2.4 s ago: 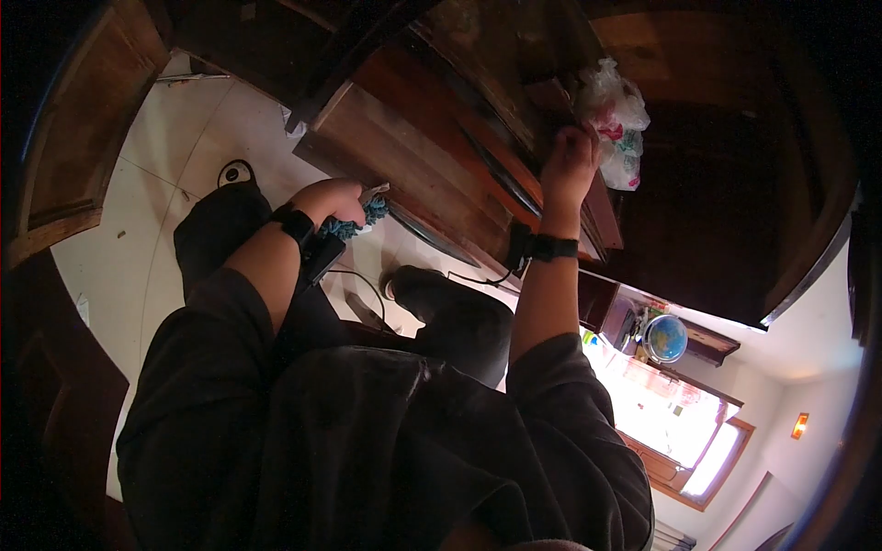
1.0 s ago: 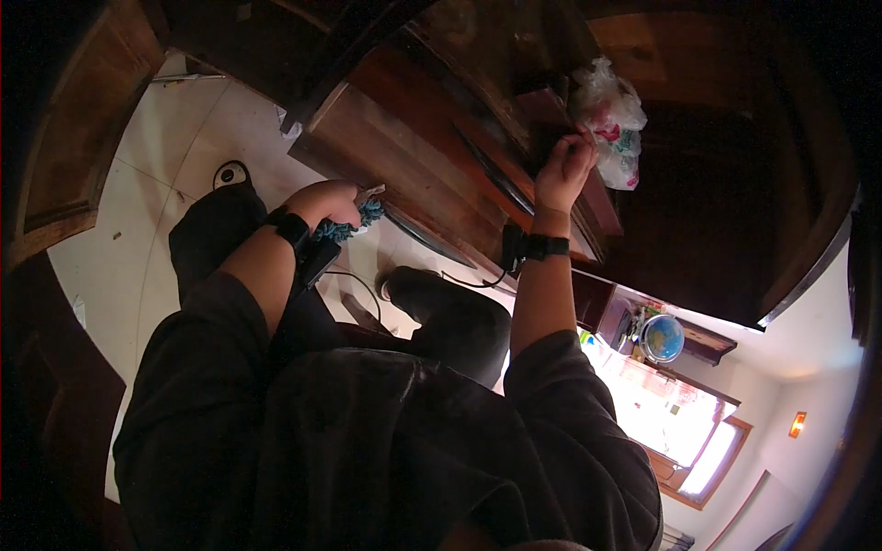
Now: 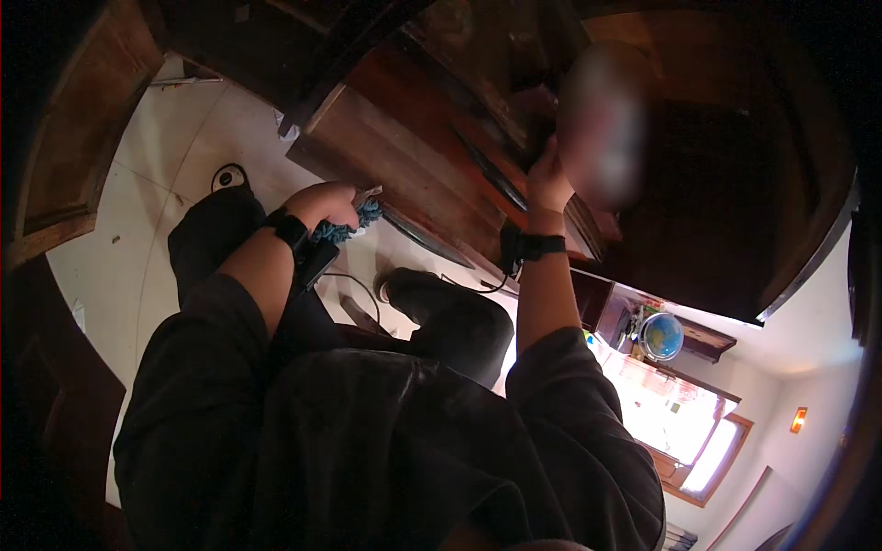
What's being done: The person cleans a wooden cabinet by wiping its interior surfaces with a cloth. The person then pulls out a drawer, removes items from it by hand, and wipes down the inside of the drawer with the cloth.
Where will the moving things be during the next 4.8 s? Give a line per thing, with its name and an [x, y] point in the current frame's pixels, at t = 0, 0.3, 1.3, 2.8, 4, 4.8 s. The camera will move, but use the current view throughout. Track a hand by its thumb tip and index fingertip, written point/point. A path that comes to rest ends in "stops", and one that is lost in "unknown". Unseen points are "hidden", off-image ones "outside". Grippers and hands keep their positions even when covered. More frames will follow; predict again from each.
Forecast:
teal shaggy cleaning cloth: [356, 220] [355, 221] [354, 219] [367, 231] [479, 263] [318, 175]
wooden drawer: [404, 178] [404, 178] [404, 178] [405, 202] [416, 206] [410, 192]
white plastic bag: [609, 127] [609, 127] [604, 115] [605, 148] stops
long flat maroon box: [580, 165] [577, 164] [554, 118] stops
left hand: [353, 228]/[345, 207] [352, 228]/[344, 209] [352, 227]/[344, 209] [383, 228]/[386, 220] [359, 247]/[361, 226] [361, 248]/[369, 238]
right hand: [552, 140]/[556, 139] [547, 152]/[549, 150] [590, 126]/[596, 118] [410, 273]/[409, 264] [470, 268]/[499, 252] [330, 200]/[319, 188]

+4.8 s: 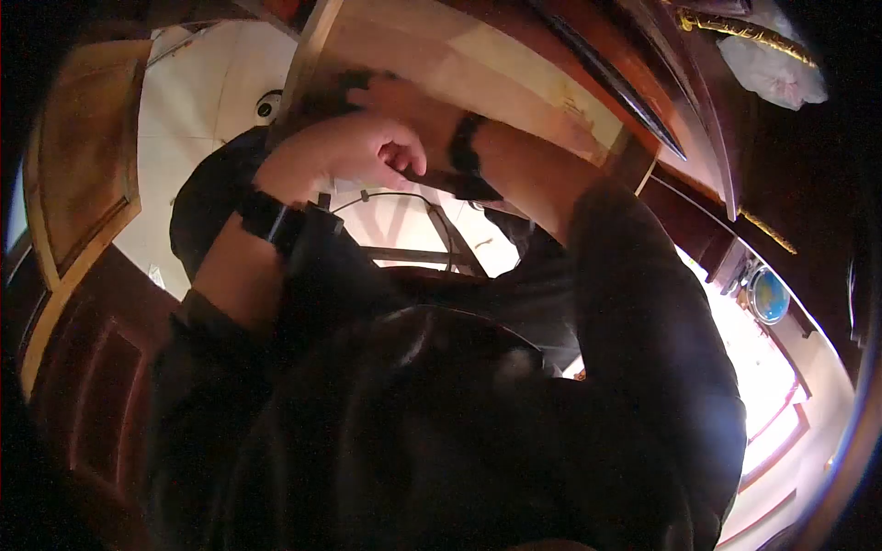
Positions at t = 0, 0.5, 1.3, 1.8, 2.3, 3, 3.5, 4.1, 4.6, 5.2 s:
teal shaggy cleaning cloth: [345, 92] [498, 129] [593, 130] [378, 20] [453, 30] [603, 123] hidden hidden [339, 69] [557, 82]
left hand: [401, 190]/[415, 172] [397, 184]/[408, 177] [404, 174]/[411, 172] [406, 177]/[414, 175] [403, 179]/[411, 175] [407, 172]/[414, 169] [403, 173]/[420, 171] [402, 174]/[421, 173] [401, 182]/[417, 182] [400, 185]/[415, 183]
right hand: [367, 120]/[351, 106] [507, 134]/[494, 121] [607, 110]/[622, 109] [378, 46]/[391, 12] [447, 41]/[455, 10] [601, 126]/[616, 115] [530, 36]/[543, 21] [350, 32]/[342, 6] [353, 119]/[320, 112] [570, 79]/[575, 66]

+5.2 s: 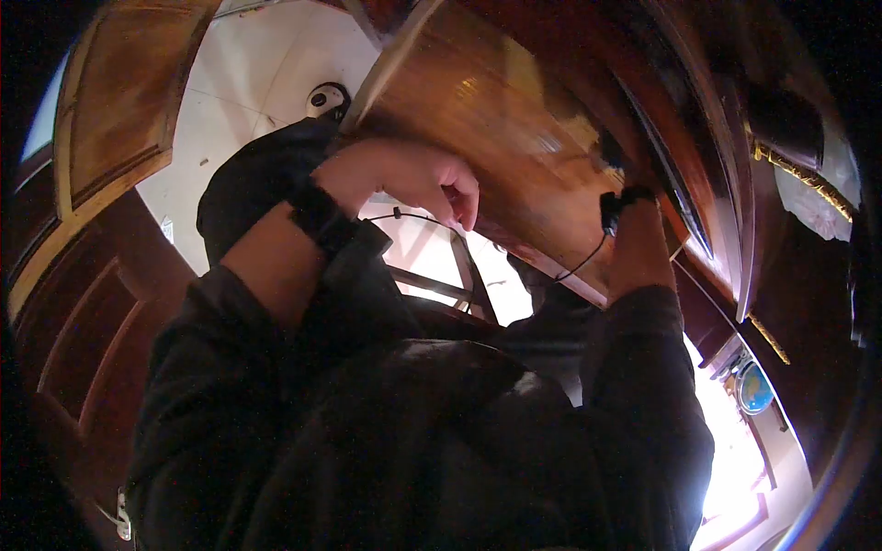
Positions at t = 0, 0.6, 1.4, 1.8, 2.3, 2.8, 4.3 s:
teal shaggy cleaning cloth: [611, 152] [629, 241] [591, 230] [496, 49] [456, 21] hidden [374, 123]
left hand: [449, 230]/[463, 230] [451, 227]/[463, 226] [454, 230]/[471, 230] [449, 228]/[469, 233] [453, 225]/[471, 229] [454, 225]/[470, 229] [445, 246]/[459, 250]
right hand: [624, 152]/[631, 139] [643, 229]/[648, 222] [599, 219]/[598, 207] [526, 22]/[545, 13] outside outside [393, 148]/[379, 125]

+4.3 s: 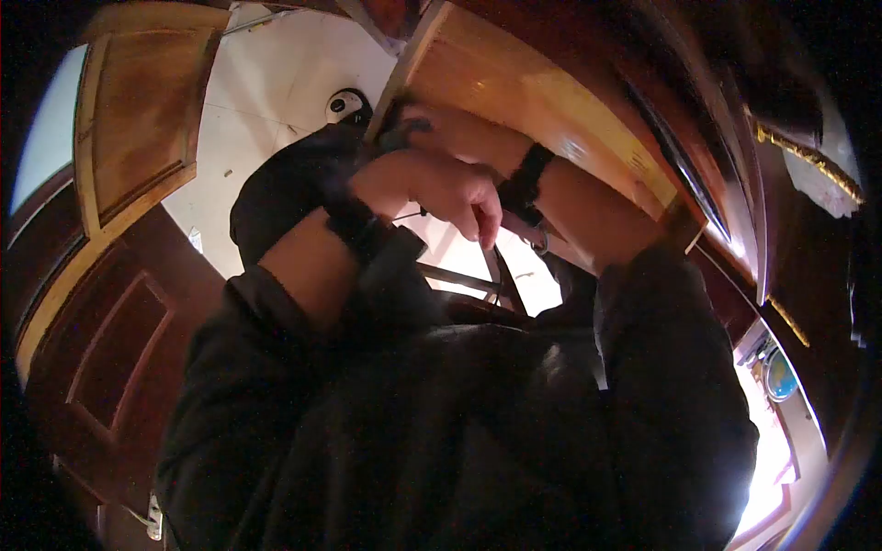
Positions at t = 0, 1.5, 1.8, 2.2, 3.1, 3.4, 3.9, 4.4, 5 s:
teal shaggy cleaning cloth: [397, 129] hidden [505, 176] [615, 254] [668, 258] [662, 188] hidden hidden hidden
left hand: [473, 243]/[486, 246] [515, 187]/[527, 178] [501, 197]/[520, 166] [459, 226]/[484, 188] [462, 221]/[486, 191] [467, 221]/[489, 189] stops
right hand: [417, 152]/[402, 131] [477, 177]/[473, 163] [509, 197]/[501, 168] [627, 263]/[627, 249] [669, 263]/[679, 248] [683, 187]/[688, 176] [690, 177]/[698, 173] [679, 180]/[688, 173] [680, 177]/[691, 170]

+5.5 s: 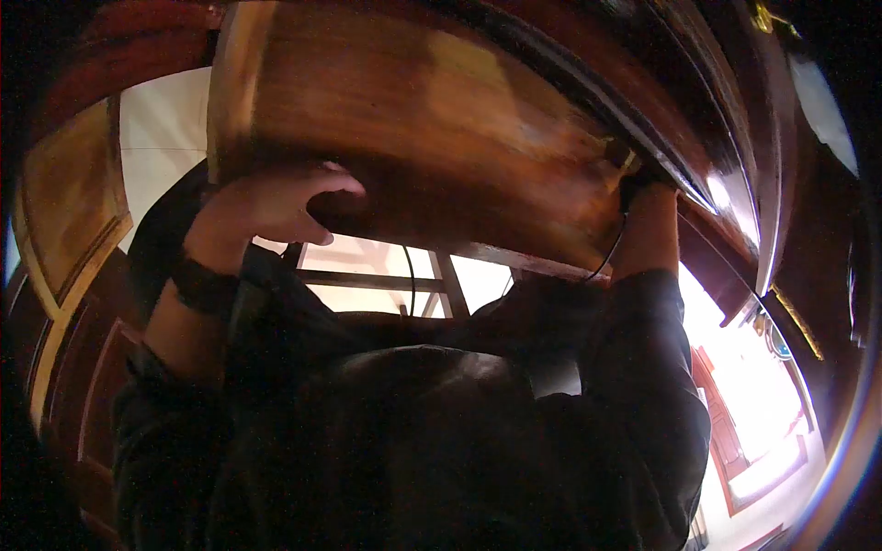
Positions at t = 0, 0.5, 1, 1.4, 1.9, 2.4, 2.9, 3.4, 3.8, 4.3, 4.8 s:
teal shaggy cleaning cloth: hidden [634, 169] [599, 235] [508, 282] [429, 267] [425, 247] [506, 163] [538, 141] [640, 179] [364, 36] [588, 124]
wooden drawer: [422, 138] [422, 138] [422, 138] [422, 138] [422, 138] [407, 142] [398, 87] [424, 70] [429, 78] stops
left hand: [320, 235]/[353, 190] [323, 235]/[354, 190] [328, 246]/[359, 202] [323, 318]/[352, 293] [322, 273]/[328, 241] [314, 231]/[321, 209] [337, 185]/[347, 128] [332, 190]/[345, 152] [351, 187]/[369, 156] [347, 184]/[361, 164] [334, 175]/[352, 146]
right hand: [647, 128]/[661, 115] [624, 182]/[642, 168] [611, 245]/[608, 242] [513, 314]/[514, 267] [431, 284]/[440, 260] [445, 257]/[453, 226] [535, 154]/[547, 120] [561, 149]/[574, 129] [671, 174]/[663, 146] [384, 9]/outside [620, 127]/[605, 98]

